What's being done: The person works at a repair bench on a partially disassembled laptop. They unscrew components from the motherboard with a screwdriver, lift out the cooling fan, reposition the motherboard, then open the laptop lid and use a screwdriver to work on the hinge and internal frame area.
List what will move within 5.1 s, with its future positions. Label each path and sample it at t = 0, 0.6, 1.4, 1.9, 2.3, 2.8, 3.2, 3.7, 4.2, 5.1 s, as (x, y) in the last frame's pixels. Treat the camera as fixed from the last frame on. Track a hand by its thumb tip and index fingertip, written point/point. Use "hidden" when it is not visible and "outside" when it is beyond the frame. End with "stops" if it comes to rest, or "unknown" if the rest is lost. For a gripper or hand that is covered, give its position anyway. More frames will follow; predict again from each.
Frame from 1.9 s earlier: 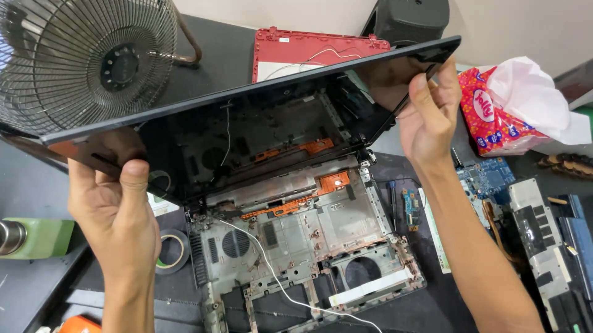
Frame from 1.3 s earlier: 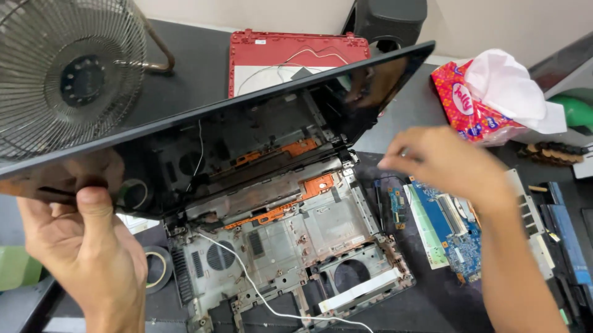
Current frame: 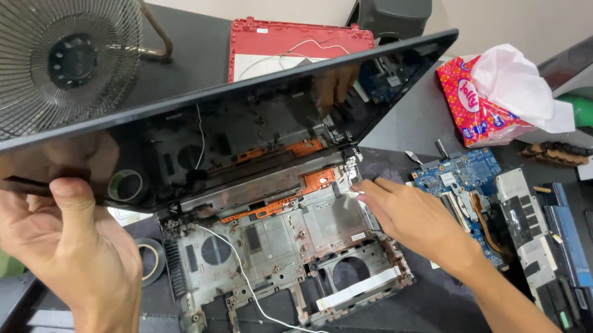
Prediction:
black Acer laptop lid with screen: (250, 134) (239, 134) (232, 146) (232, 148) (237, 142) (245, 134) (284, 128) (360, 109) (348, 163) (308, 222)
white antenna wire: (255, 298) (255, 298) (248, 307) (266, 184) (276, 199) (285, 280) (301, 242) stops
silver and black laptop cover panel: (536, 245) (536, 245) (536, 245) (536, 245) (536, 245) (536, 245) (536, 245) (536, 245) (536, 245) (544, 234)
left hand: (76, 177)/(55, 161) (72, 173)/(51, 162) (107, 175)/(106, 184) (102, 172)/(101, 174) (94, 169)/(89, 162) (104, 165)/(76, 150) (156, 139)/(144, 98) (393, 137)/(426, 76) (392, 145)/(418, 105) (414, 260)/(418, 250)
right hand: (365, 198)/(360, 185) (362, 196)/(357, 182) (234, 292)/(218, 273) (255, 208)/(240, 198) (255, 221)/(239, 211) (302, 285)/(284, 271) (455, 147)/(447, 136) (478, 181)/(473, 169) (439, 206)/(437, 192) (507, 233)/(549, 200)

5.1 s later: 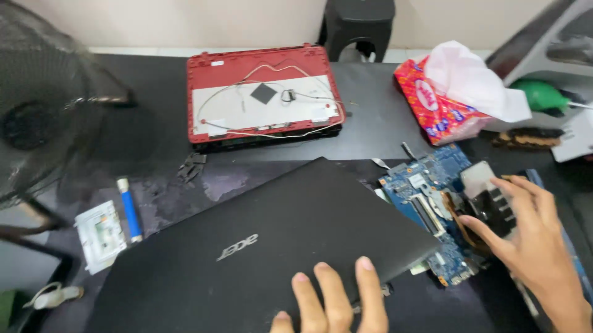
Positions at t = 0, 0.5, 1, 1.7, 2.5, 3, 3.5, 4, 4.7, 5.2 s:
black Acer laptop lid with screen: (255, 254) (262, 264) (253, 255) (330, 167) (240, 149) (162, 179) (169, 172) (171, 170) (175, 170) (176, 173)
silver and black laptop cover panel: (496, 217) (476, 222) (516, 227) outside (406, 218) stops
small blue magnetic screw holder: hidden hidden hidden (499, 166) (483, 142) (258, 209) (268, 221) (278, 224) (276, 216) (269, 212)
left hand: (365, 271)/(361, 263) (378, 262)/(378, 266) (365, 272)/(378, 269) (349, 178)/(378, 146) (212, 175)/(221, 139) (221, 221)/(205, 198) (225, 228)/(213, 211) (232, 228)/(224, 214) (233, 230)/(222, 217) (233, 225)/(217, 204)
right hand: (467, 220)/(498, 182) (460, 179)/(476, 140) (476, 196)/(500, 164) (548, 229)/outside (480, 153)/(480, 139) (269, 206)/(254, 203) (277, 212)/(269, 210) (279, 210)/(278, 216) (278, 204)/(273, 214) (267, 204)/(261, 205)

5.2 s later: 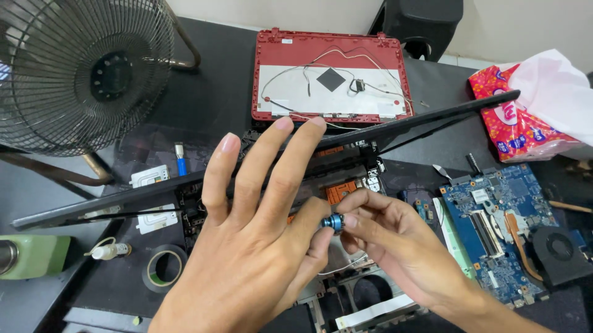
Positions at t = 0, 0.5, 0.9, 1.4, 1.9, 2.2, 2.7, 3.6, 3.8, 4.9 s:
black Acer laptop lid with screen: (276, 168) (277, 169) (277, 169) (278, 174) (270, 174) (269, 177) (263, 175) (285, 168) (294, 161) (264, 174)
small blue magnetic screw holder: (334, 222) (334, 213) (336, 209) (339, 204) (346, 232) (349, 249) stops
black and blue screwdriver: (407, 221) (407, 221) (407, 221) (407, 221) (407, 221) (407, 221) (407, 221) (407, 221) (407, 211) (510, 266)
left hand: (329, 240)/(315, 212) (330, 227)/(311, 208) (330, 221)/(311, 202) (326, 211)/(311, 206) (323, 200)/(320, 196) (332, 208)/(329, 205) (328, 202)/(320, 198) (317, 187)/(312, 188) (322, 186)/(315, 185) (319, 193)/(310, 191)
right hand: (353, 219)/(341, 217) (349, 229)/(351, 216) (350, 223)/(353, 217) (357, 232)/(362, 226) (349, 243)/(347, 228) (358, 221)/(356, 214) (347, 202)/(340, 201) (408, 227)/(419, 200) (406, 226)/(415, 194) (481, 271)/(467, 204)

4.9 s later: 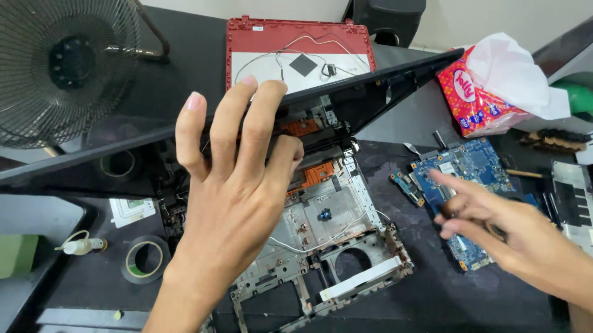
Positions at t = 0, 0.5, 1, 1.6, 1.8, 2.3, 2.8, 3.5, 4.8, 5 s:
black Acer laptop lid with screen: (236, 137) (244, 135) (244, 136) (253, 118) (251, 118) (251, 137) (248, 138) (250, 136) (242, 143) (242, 143)
black and blue screwdriver: (477, 225) (454, 219) (448, 216) (420, 126) (418, 126) (408, 128) (398, 128) (402, 136) (470, 133) (436, 129)
left hand: (290, 154)/(282, 152) (293, 161)/(284, 160) (292, 160)/(287, 155) (276, 130)/(316, 66) (283, 135)/(303, 66) (289, 151)/(313, 89) (292, 154)/(311, 84) (294, 146)/(314, 80) (299, 154)/(333, 115) (320, 215)/(317, 195)
right hand: (450, 230)/(436, 168) (495, 226)/(522, 218) (485, 217)/(518, 207) (425, 125)/(474, 101) (422, 125)/(466, 103) (420, 125)/(463, 103) (407, 128)/(446, 108) (410, 134)/(444, 120) (462, 106)/(506, 85) (422, 134)/(433, 100)

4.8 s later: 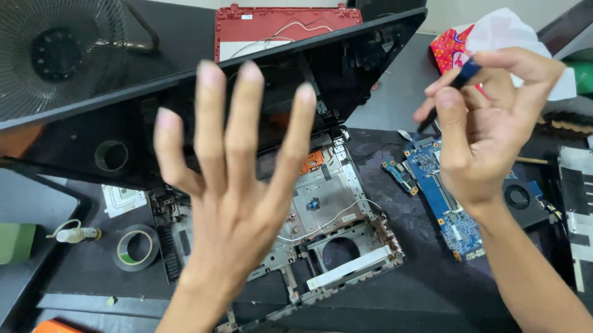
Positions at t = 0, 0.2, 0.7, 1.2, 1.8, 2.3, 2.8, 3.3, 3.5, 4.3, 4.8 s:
small blue magnetic screw holder: (313, 203) (313, 203) (307, 211) (321, 230) (329, 239) (316, 229) (296, 217) (294, 199) stops
black and blue screwdriver: (437, 109) (407, 107) (351, 190) (374, 212) (376, 234) (358, 229) (337, 207) (343, 215) (378, 183) (385, 180) (438, 132)
left hand: (272, 139)/(300, 95) (306, 204)/(302, 184) (314, 220)/(301, 204) (322, 244)/(327, 219) (328, 256)/(329, 229) (320, 245)/(322, 220) (301, 233)/(299, 212) (307, 222)/(313, 221) (295, 208)/(302, 204) (301, 210)/(299, 203) (351, 204)/(343, 174)
right hand: (446, 85)/(491, 60) (407, 117)/(418, 81) (331, 196)/(321, 176) (356, 229)/(350, 218) (359, 255)/(349, 239) (346, 245)/(334, 223) (321, 222)/(320, 204) (337, 230)/(320, 209) (369, 194)/(352, 175) (405, 176)/(415, 167) (453, 127)/(467, 99)

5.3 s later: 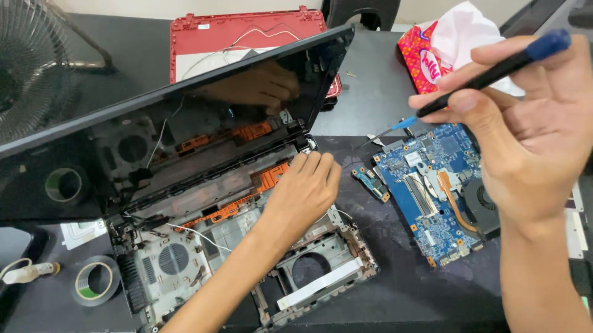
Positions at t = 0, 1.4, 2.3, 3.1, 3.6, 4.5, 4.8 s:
black and blue screwdriver: (435, 105) (311, 123) (315, 128) (313, 125) (354, 127) (390, 171) (373, 176)
left hand: (320, 185)/(324, 169) (286, 252)/(298, 219) (289, 253)/(301, 224) (288, 254)/(303, 222) (288, 254)/(309, 218) (292, 198)/(302, 158) (304, 186)/(301, 153)
right hand: (463, 88)/(487, 61) (312, 126)/(340, 102) (319, 132)/(342, 114) (325, 122)/(345, 112) (366, 118)/(391, 92) (373, 168)/(363, 158) (363, 173)/(351, 160)

